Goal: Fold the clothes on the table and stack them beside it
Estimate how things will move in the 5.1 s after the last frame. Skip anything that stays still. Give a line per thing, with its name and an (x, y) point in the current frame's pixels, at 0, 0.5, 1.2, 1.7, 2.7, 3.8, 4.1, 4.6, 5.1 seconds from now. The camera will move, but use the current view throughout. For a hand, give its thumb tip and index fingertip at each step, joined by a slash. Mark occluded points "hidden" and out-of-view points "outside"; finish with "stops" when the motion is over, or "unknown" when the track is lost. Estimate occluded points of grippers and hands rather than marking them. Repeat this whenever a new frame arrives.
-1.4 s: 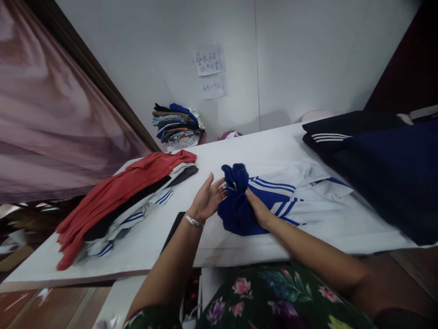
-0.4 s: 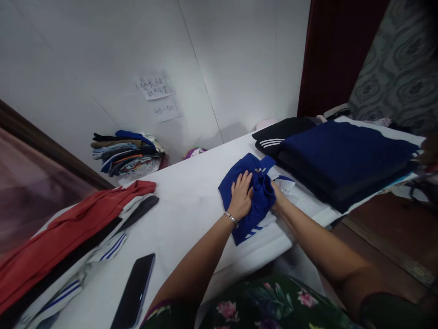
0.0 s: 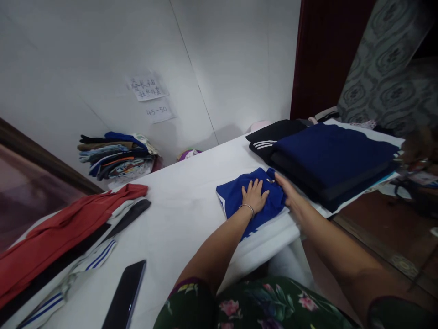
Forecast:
blue and white striped top: (253, 201) (254, 202) (253, 199) (254, 198) (250, 202) (234, 204) (230, 205) (227, 210) (224, 213)
left hand: (267, 190)/(263, 180) (243, 187)/(240, 179) (222, 185)/(220, 184) (224, 186)/(222, 192) unknown
right hand: (272, 173)/(265, 176) (271, 177)/(272, 168) (269, 180)/(266, 175) (245, 245)/(233, 231) (254, 205)/(254, 193) (261, 222)/(251, 229) (271, 203)/(262, 209) (259, 195)/(264, 190) (244, 196)/(244, 194)

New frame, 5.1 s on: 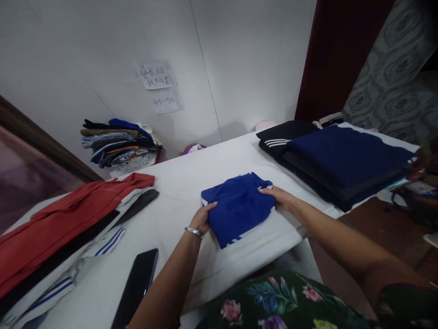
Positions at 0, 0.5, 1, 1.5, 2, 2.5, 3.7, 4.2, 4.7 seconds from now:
blue and white striped top: (237, 207) (239, 208) (267, 179) (349, 134) (346, 144) (345, 146) (348, 148) hidden hidden
left hand: (219, 203)/(220, 203) (220, 206)/(217, 200) (244, 175)/(235, 164) (322, 131)/(310, 127) (322, 140)/(313, 139) (323, 143)/(309, 139) (284, 205)/(281, 207) (246, 212)/(245, 214) (219, 220)/(221, 222)
right hand: (259, 191)/(257, 190) (262, 195)/(262, 187) (303, 166)/(303, 155) (393, 120)/(397, 106) (377, 134)/(378, 127) (342, 124)/(343, 112) (344, 134)/(344, 130) unknown

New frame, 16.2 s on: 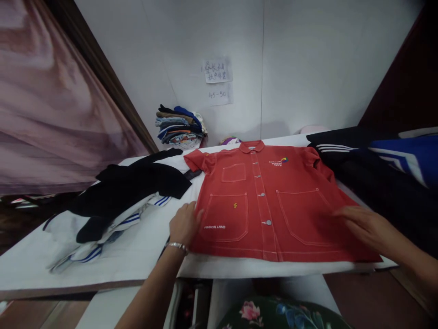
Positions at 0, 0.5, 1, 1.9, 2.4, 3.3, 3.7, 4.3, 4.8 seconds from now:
left hand: (203, 211)/(199, 206) (221, 196)/(213, 189) (223, 175)/(215, 171) (216, 174)/(209, 172) unknown
right hand: (339, 220)/(327, 218) (295, 195)/(295, 186) (295, 195)/(296, 186) (279, 164)/(281, 161) (279, 175)/(281, 170) (297, 190)/(294, 187) (301, 187)/(296, 186) (332, 186)/(326, 181) (337, 195)/(337, 195)

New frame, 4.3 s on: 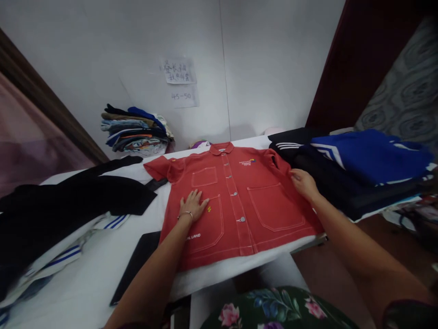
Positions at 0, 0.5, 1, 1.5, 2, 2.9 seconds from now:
left hand: (207, 199)/(202, 193) (206, 199)/(201, 192) (206, 199)/(202, 193) (207, 200)/(202, 193) (207, 200)/(202, 194) (234, 192)/(233, 195)
right hand: (291, 178)/(286, 174) (295, 185)/(296, 185) (298, 172)/(300, 171) (268, 187)/(262, 178) (269, 205)/(274, 191) (270, 218)/(264, 205)

